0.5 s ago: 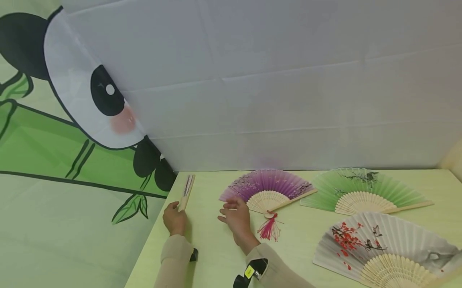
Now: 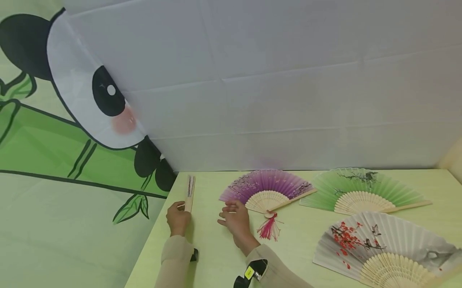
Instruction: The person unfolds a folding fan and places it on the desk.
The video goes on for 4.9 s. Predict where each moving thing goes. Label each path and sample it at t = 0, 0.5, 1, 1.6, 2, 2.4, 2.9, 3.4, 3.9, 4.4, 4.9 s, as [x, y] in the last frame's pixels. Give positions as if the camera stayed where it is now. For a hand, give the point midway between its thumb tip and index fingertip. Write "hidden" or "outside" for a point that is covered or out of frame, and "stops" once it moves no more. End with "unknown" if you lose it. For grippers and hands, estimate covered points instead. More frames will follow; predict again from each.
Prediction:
white folding fan with red blossoms: [189, 199] [203, 198] [235, 197] [253, 207] [260, 210] [263, 209] [264, 208] [263, 206] [263, 205] [265, 205] [266, 210]
left hand: [179, 208] [196, 206] [225, 205] [245, 212] [252, 215] [253, 215] [250, 215] [243, 214] [237, 216] [235, 219] [234, 228]
right hand: [216, 208] [217, 211] [232, 198] [248, 206] [257, 209] [263, 208] [270, 210] [278, 208] [283, 212] [288, 217] [291, 227]

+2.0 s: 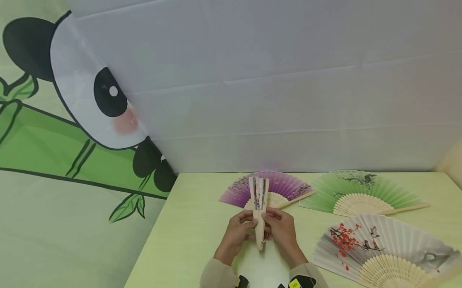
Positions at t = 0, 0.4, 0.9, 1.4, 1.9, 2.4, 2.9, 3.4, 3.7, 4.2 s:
white folding fan with red blossoms: [260, 210] [262, 210] [263, 209] [263, 207] [263, 206] [264, 206] [265, 211] [267, 218] [267, 219] [267, 225]
left hand: [252, 216] [253, 216] [250, 216] [243, 215] [237, 216] [235, 220] [234, 229] [234, 236] [234, 239] [234, 243]
right hand: [257, 210] [263, 209] [270, 210] [278, 209] [282, 213] [287, 218] [291, 228] [291, 236] stops

